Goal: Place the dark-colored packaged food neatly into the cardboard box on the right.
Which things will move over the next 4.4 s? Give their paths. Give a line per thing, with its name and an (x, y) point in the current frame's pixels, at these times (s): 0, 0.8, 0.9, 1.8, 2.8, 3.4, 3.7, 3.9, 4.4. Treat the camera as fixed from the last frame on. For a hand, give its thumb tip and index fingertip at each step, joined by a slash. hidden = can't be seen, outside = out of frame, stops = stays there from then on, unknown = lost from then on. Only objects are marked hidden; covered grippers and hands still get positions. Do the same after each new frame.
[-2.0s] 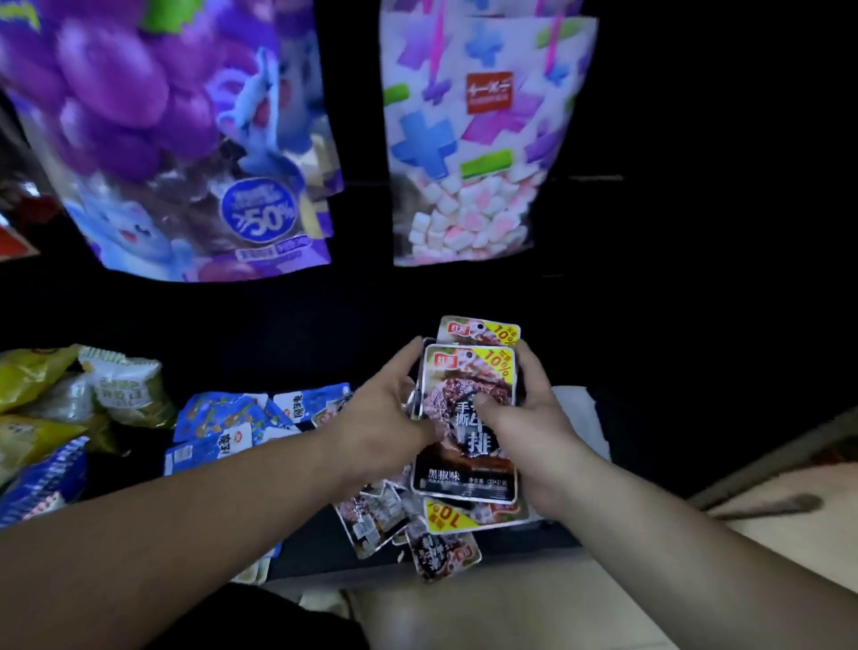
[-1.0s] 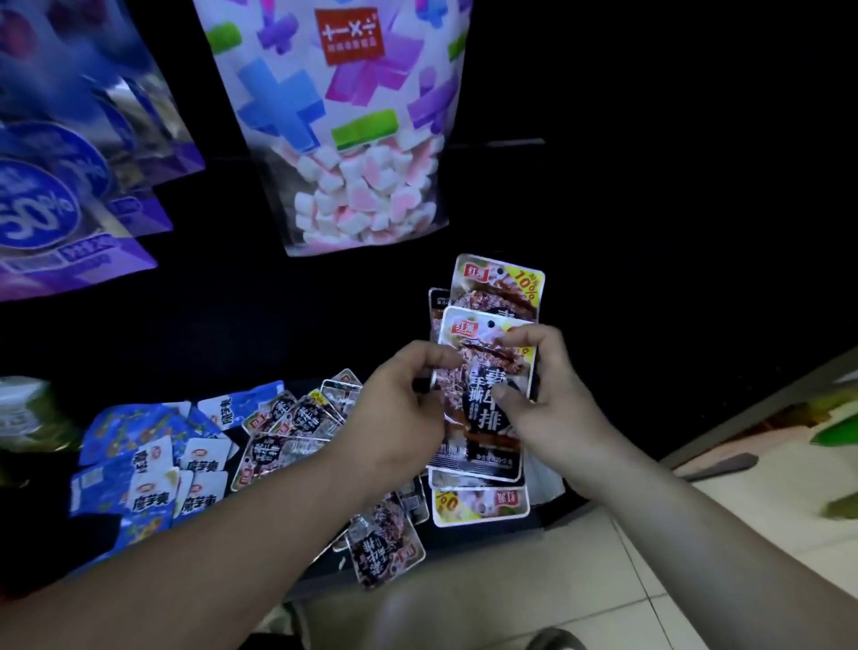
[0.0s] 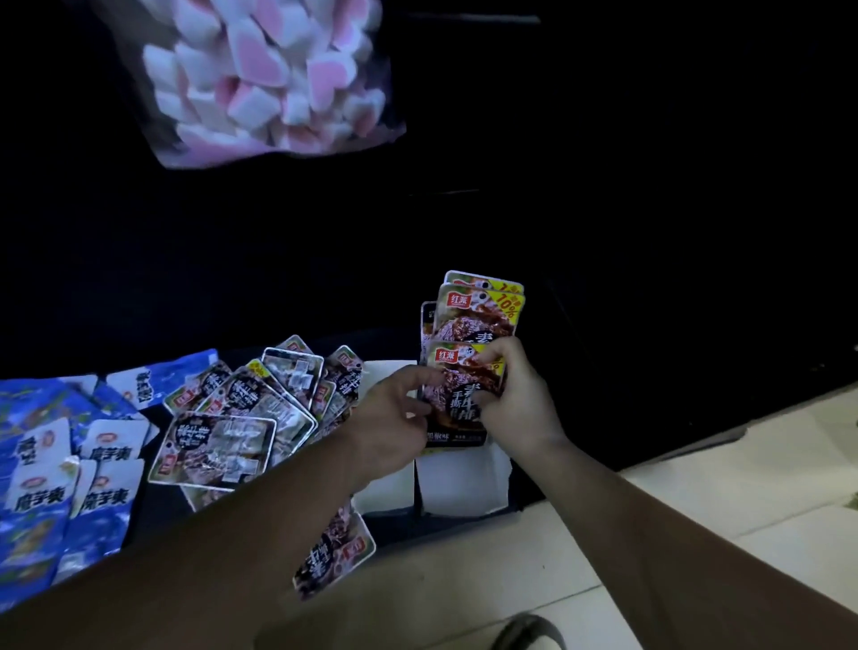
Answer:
stack of dark snack packets with yellow corners: (469, 362) (456, 379) (453, 395) (455, 383) stops
bunch of dark snack packets: (217, 449) (217, 449) (217, 449) (217, 449) (196, 442) (197, 444) (201, 449) (204, 455) (237, 473)
left hand: (417, 419)/(446, 382) (432, 405)/(446, 379) (430, 407)/(447, 385) (246, 562)/(262, 516) (284, 535)/(243, 438) (270, 519)/(238, 446) (267, 519)/(231, 452) (237, 494)/(204, 440) (224, 501)/(197, 468)
right hand: (480, 392)/(478, 361) (480, 399)/(467, 376) (487, 405)/(468, 375) (250, 495)/(254, 470) (272, 424)/(294, 385) (248, 418)/(285, 380) (246, 444)/(267, 407) (287, 455)/(309, 420) (230, 463)/(261, 393)

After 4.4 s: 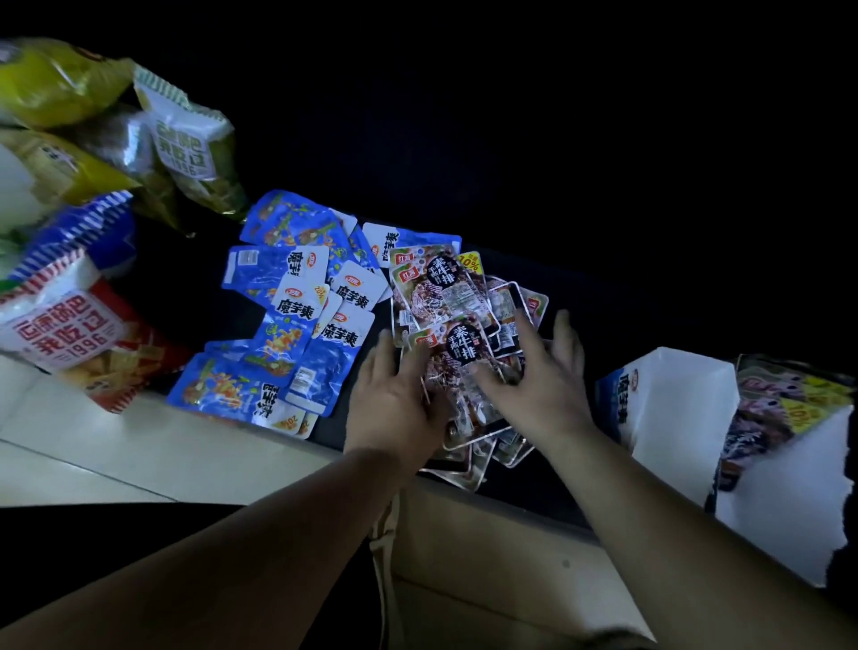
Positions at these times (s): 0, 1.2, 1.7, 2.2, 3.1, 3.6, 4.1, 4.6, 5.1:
bunch of dark snack packets: (463, 375) (467, 332) (497, 308) (544, 298) (499, 364) (624, 381) (796, 439) (787, 427) (761, 454)
single dark snack packet: hidden (482, 432) (500, 430) (500, 438) (450, 595) stops
left hand: (445, 395)/(428, 350) (448, 357)/(425, 332) (466, 351)/(445, 308) (518, 340)/(444, 293) (455, 342)/(449, 328) (621, 405)/(650, 314) (782, 454)/(803, 450) (782, 443)/(788, 453) (757, 443)/(764, 444)
right hand: (469, 364)/(513, 306) (472, 348)/(500, 302) (511, 312)/(539, 268) (562, 333)/(591, 300) (543, 364)/(535, 345) (695, 396)/(700, 375) outside outside (819, 523)/outside

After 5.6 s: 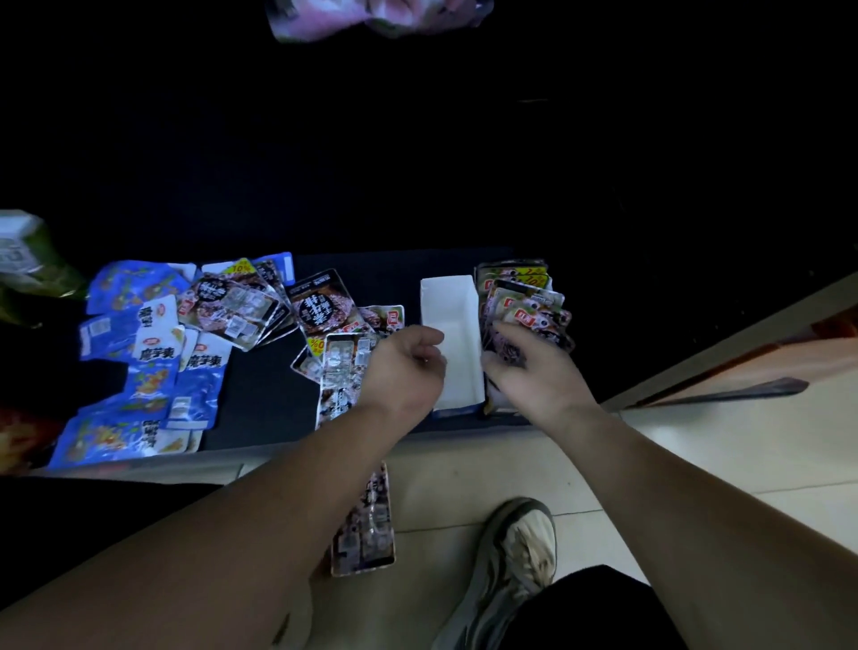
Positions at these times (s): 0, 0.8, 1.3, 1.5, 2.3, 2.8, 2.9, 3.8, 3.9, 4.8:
single dark snack packet: (365, 525) (362, 516) (343, 556) (327, 473) (335, 362) (346, 356) (348, 357) (371, 326) (368, 327) (326, 263)
bunch of dark snack packets: (346, 373) (346, 373) (346, 373) (346, 373) (334, 378) (341, 377) (344, 375) (362, 352) (360, 357) (312, 307)
left hand: (431, 360)/(439, 345) (353, 516)/(356, 500) (311, 516)/(306, 517) (289, 445)/(280, 444) (310, 377)/(301, 349) (329, 389)/(324, 365) (330, 390)/(325, 365) (347, 357)/(333, 352) (344, 353)/(332, 343) (281, 303)/(242, 182)
right hand: (476, 356)/(484, 324) (356, 493)/(357, 503) (353, 479)/(359, 524) (340, 396)/(351, 430) (340, 351)/(375, 318) (352, 358)/(354, 313) (356, 358)/(362, 311) (377, 339)/(401, 291) (375, 338)/(398, 285) (341, 296)/(385, 195)

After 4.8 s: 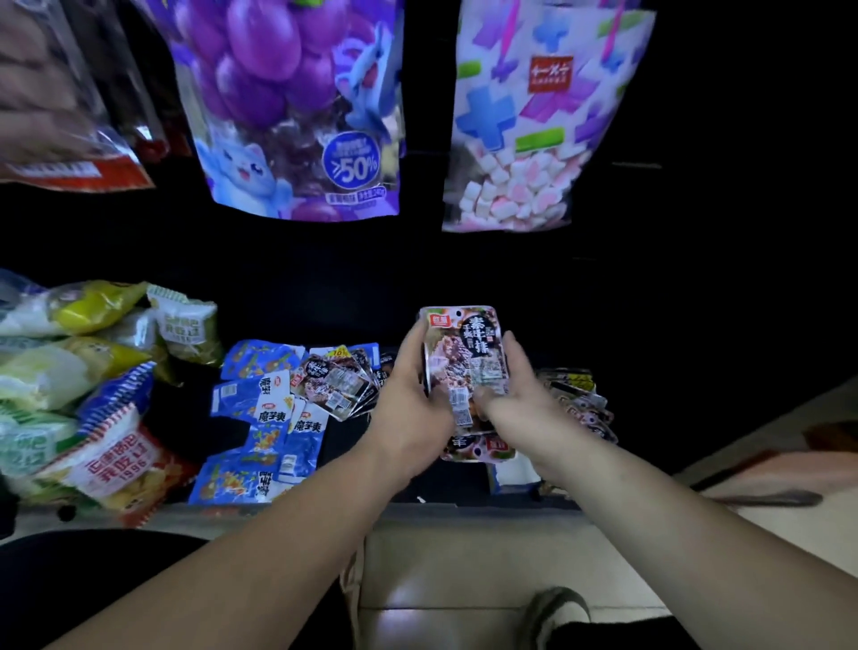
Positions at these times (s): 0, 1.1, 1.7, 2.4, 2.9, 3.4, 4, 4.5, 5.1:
bunch of dark snack packets: (586, 413) (586, 413) (586, 413) (586, 413) (571, 397) (560, 397) stops
single dark snack packet: (465, 365) (572, 412) (572, 448) (567, 459) (563, 442) stops
bunch of dark snack packets: (469, 393) (577, 421) (577, 437) (571, 439) (567, 423) stops
left hand: (448, 389)/(441, 318) (548, 426)/(569, 403) (558, 453)/(567, 427) (556, 474)/(564, 459) (573, 473)/(577, 469) (555, 466)/(560, 465) (549, 461)/(552, 444) (524, 460)/(527, 439) (364, 418)/(355, 391)
right hand: (476, 387)/(506, 326) (590, 424)/(599, 407) (587, 459)/(590, 426) (609, 410)/(575, 449) (571, 417)/(548, 426) (556, 417)/(533, 434) (570, 423)/(553, 425) (558, 424)/(549, 411) (386, 396)/(397, 375)

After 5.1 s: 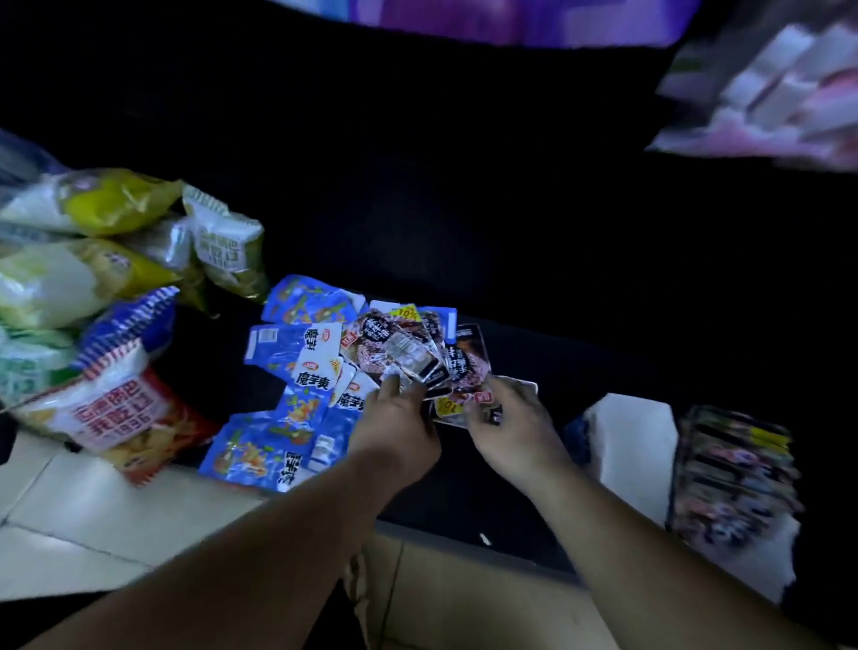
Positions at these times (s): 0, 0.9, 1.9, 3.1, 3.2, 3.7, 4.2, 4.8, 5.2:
bunch of dark snack packets: (409, 351) (422, 379) (450, 419) (476, 430) (481, 431) (480, 443) (477, 456) (477, 447) (480, 400)
left hand: (429, 418)/(422, 375) (417, 424)/(448, 377) (449, 443)/(418, 384) (455, 432)/(454, 388) (464, 413)/(456, 364) (450, 448)/(432, 392) (453, 469)/(452, 436) (452, 458)/(450, 424) (452, 409)/(451, 373)
right hand: (466, 399)/(483, 367) (464, 418)/(459, 416) (450, 436)/(485, 382) (483, 451)/(501, 402) (482, 450)/(504, 405) (468, 469)/(491, 384) (483, 464)/(509, 389) (485, 441)/(501, 384) (481, 408)/(508, 336)

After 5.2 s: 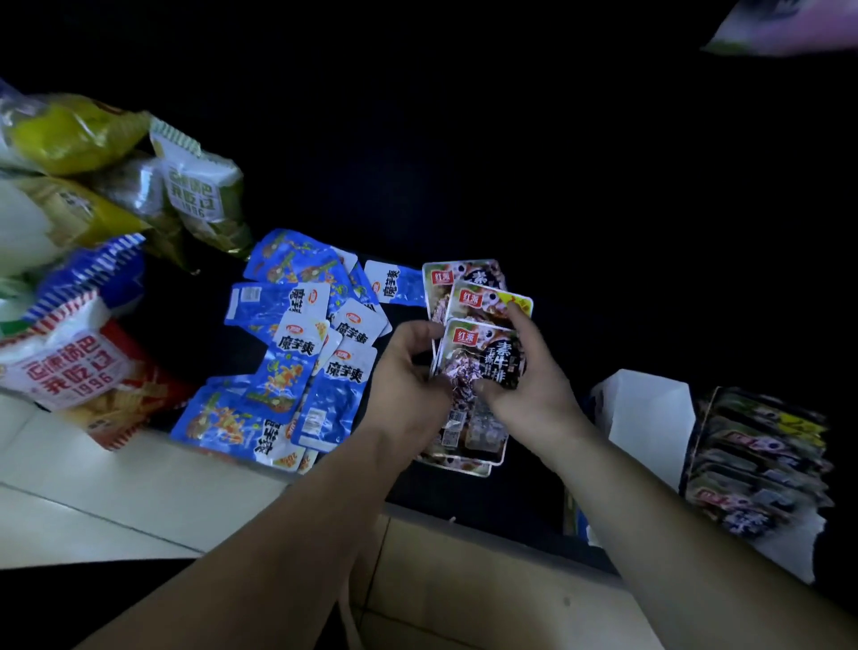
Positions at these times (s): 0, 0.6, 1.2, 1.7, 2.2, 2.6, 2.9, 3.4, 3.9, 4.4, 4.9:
bunch of dark snack packets: (476, 373) (507, 347) (494, 413) (688, 471) outside outside outside (838, 546) (773, 568) (775, 575) (822, 598)
left hand: (444, 381)/(445, 340) (470, 368)/(477, 320) (478, 373)/(460, 339) (619, 466)/(687, 384) (809, 548)/outside (819, 523)/outside (760, 540)/(848, 496) (738, 555)/(833, 516) (686, 563)/(747, 548) (699, 565)/(724, 529) (649, 543)/(658, 497)
right hand: (477, 382)/(512, 302) (496, 381)/(593, 287) (494, 400)/(530, 311) (686, 419)/(782, 299) outside outside outside (833, 560)/outside (805, 624)/(780, 575) (783, 588)/(788, 499) (761, 616)/(755, 504)

